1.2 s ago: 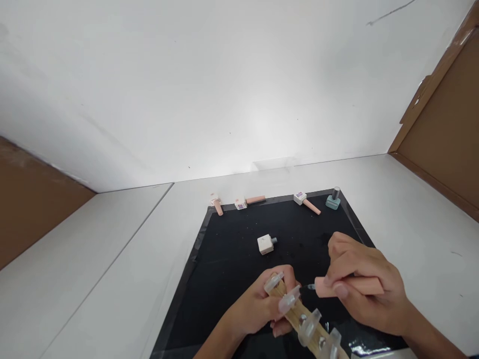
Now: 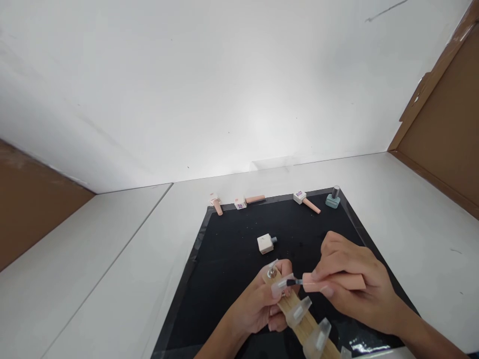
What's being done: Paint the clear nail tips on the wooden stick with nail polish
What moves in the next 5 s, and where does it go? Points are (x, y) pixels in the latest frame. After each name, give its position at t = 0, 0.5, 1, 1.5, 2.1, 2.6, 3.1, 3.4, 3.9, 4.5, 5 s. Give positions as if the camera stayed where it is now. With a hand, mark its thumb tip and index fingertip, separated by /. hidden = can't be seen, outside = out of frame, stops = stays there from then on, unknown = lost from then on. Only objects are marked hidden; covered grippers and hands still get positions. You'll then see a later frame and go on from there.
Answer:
wooden stick with clear nail tips: (302, 319) (300, 321) (308, 305) (308, 292) (300, 282) (300, 278) (299, 277) (299, 278) (299, 278) (298, 276) (295, 280)
pink nail polish brush cap: (332, 282) (334, 282) (340, 290) (344, 279) (336, 276) (335, 277) (336, 284) (335, 287) (335, 276) (336, 286) (335, 273)
left hand: (282, 288)/(277, 292) (278, 293)/(277, 296) (303, 301)/(292, 306) (300, 298)/(296, 303) (292, 298)/(295, 302) (297, 293)/(297, 300) (298, 292)/(297, 299) (298, 292)/(296, 299) (296, 293)/(296, 300) (294, 290)/(298, 298) (292, 289)/(300, 299)
right hand: (315, 278)/(313, 292) (318, 273)/(321, 293) (334, 287)/(337, 306) (322, 269)/(341, 296) (323, 264)/(335, 287) (320, 266)/(333, 290) (320, 273)/(332, 296) (320, 275)/(334, 295) (320, 268)/(333, 291) (318, 273)/(339, 298) (317, 266)/(335, 292)

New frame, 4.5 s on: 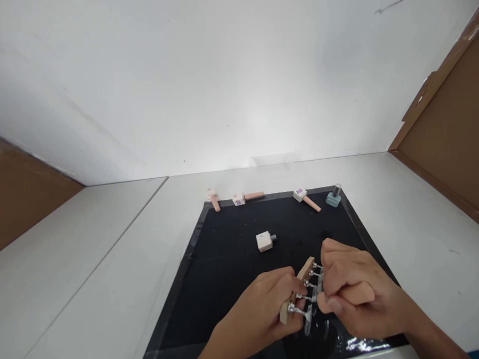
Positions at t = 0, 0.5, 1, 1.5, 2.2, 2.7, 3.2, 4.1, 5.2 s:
wooden stick with clear nail tips: (299, 281) (296, 285) (296, 284) (297, 294) (301, 291) (300, 291) (301, 292) (301, 286) (311, 300)
pink nail polish brush cap: (344, 297) (343, 282) (346, 287) (344, 270) (335, 276) (348, 282) (337, 274) (335, 277) (332, 267)
left hand: (294, 296)/(299, 306) (292, 295)/(302, 307) (295, 295)/(300, 307) (292, 308)/(293, 316) (295, 308)/(295, 314) (297, 304)/(291, 310) (298, 304)/(291, 310) (299, 306)/(294, 308) (294, 291)/(289, 297)
right hand: (323, 281)/(347, 312) (322, 274)/(342, 303) (321, 274)/(344, 302) (345, 275)/(334, 262) (325, 279)/(329, 279) (343, 285)/(341, 285) (319, 277)/(332, 281) (319, 279)/(335, 290) (319, 264)/(325, 275)

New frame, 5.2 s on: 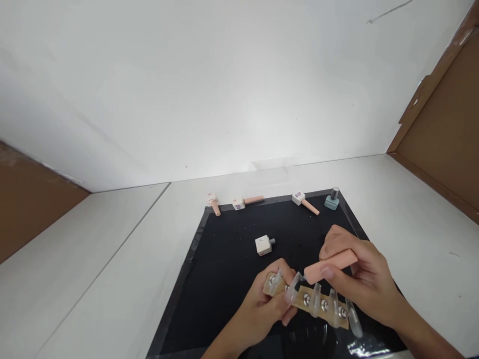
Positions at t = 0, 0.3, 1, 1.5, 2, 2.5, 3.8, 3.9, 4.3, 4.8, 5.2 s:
wooden stick with clear nail tips: (310, 300) (310, 301) (316, 281) (316, 266) (316, 273) (314, 277) (308, 278) stops
pink nail polish brush cap: (329, 266) (333, 259) (342, 234) (345, 234) (336, 239) (330, 243) (316, 245) (315, 245) (315, 246) (325, 245) (321, 251)
open white square nail polish bottle: (263, 245) (263, 245) (263, 245) (263, 245) (263, 245) (263, 245) (278, 249) stops
left hand: (294, 291)/(289, 298) (295, 291)/(290, 297) (305, 288)/(296, 283) (310, 280)/(303, 257) (293, 284)/(289, 278) (285, 301)/(282, 286) (281, 262)/(277, 245) (282, 263)/(279, 246) (284, 265)/(279, 246) (280, 264)/(278, 243) (284, 267)/(283, 244)
right hand: (317, 264)/(323, 274) (323, 251)/(328, 267) (340, 258)/(336, 251) (340, 267)/(345, 247) (344, 270)/(338, 258) (348, 272)/(331, 261) (320, 243)/(304, 246) (319, 243)/(303, 246) (319, 244)/(304, 248) (331, 239)/(315, 241) (326, 247)/(310, 250)

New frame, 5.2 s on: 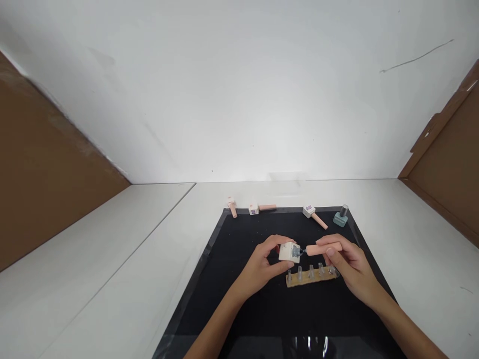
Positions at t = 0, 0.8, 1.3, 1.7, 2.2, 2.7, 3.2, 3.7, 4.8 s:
pink nail polish brush cap: (323, 248) (324, 256) (325, 258) (331, 251) (324, 260) (323, 259) (323, 258) (323, 263) (327, 263)
open white square nail polish bottle: (290, 252) (289, 253) (289, 257) (287, 255) (288, 256) (289, 262) (288, 263) (285, 255) (287, 259)
left hand: (294, 261)/(294, 245) (294, 262)/(296, 246) (294, 268)/(296, 248) (291, 265)/(292, 247) (292, 268)/(293, 248) (293, 276)/(294, 255) (292, 277)/(293, 255) (291, 270)/(291, 248) (293, 274)/(291, 251)
right hand: (327, 245)/(315, 248) (328, 259)/(312, 257) (325, 256)/(315, 263) (335, 246)/(321, 255) (327, 262)/(314, 264) (325, 249)/(316, 261) (329, 248)/(317, 260) (328, 268)/(312, 267) (333, 264)/(322, 274)

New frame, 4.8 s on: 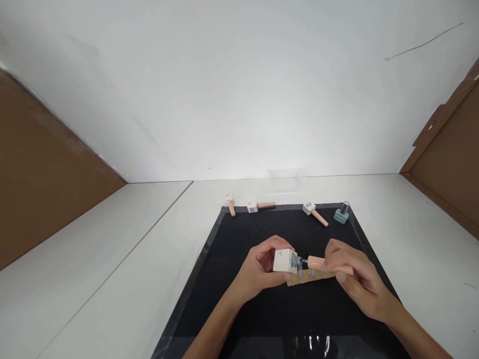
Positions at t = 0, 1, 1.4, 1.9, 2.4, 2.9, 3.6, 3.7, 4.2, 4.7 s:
open white square nail polish bottle: (285, 261) (288, 267) (287, 268) (285, 265) (291, 270) (282, 268) (283, 263) (283, 263) (286, 265) (286, 268)
left hand: (292, 278)/(290, 252) (295, 285)/(296, 259) (291, 286)/(299, 262) (294, 284)/(296, 258) (301, 289)/(303, 264) (290, 281)/(296, 265) (290, 282)/(296, 256) (290, 284)/(296, 257) (294, 287)/(297, 258) (293, 290)/(298, 261)
right hand: (336, 268)/(323, 279) (336, 278)/(327, 297) (334, 279)/(328, 300) (339, 275)/(334, 295) (338, 278)/(335, 299) (346, 272)/(343, 295) (342, 267)/(331, 267) (341, 267)/(331, 267) (338, 268)/(328, 273) (339, 258)/(327, 268)

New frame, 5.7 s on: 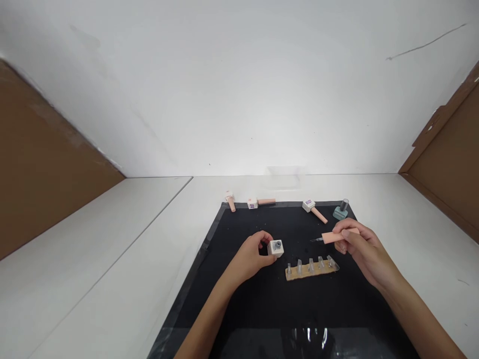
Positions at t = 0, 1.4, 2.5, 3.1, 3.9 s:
pink nail polish brush cap: (339, 235) (346, 219) (324, 236) (349, 263) (340, 260)
left hand: (273, 256)/(272, 247) (298, 278)/(294, 273) (312, 270)/(302, 269) (319, 290)/(309, 287) (316, 281)/(309, 286)
right hand: (337, 230)/(336, 238) (343, 216)/(341, 217) (330, 229)/(323, 233) (348, 262)/(341, 277) (333, 260)/(332, 278)

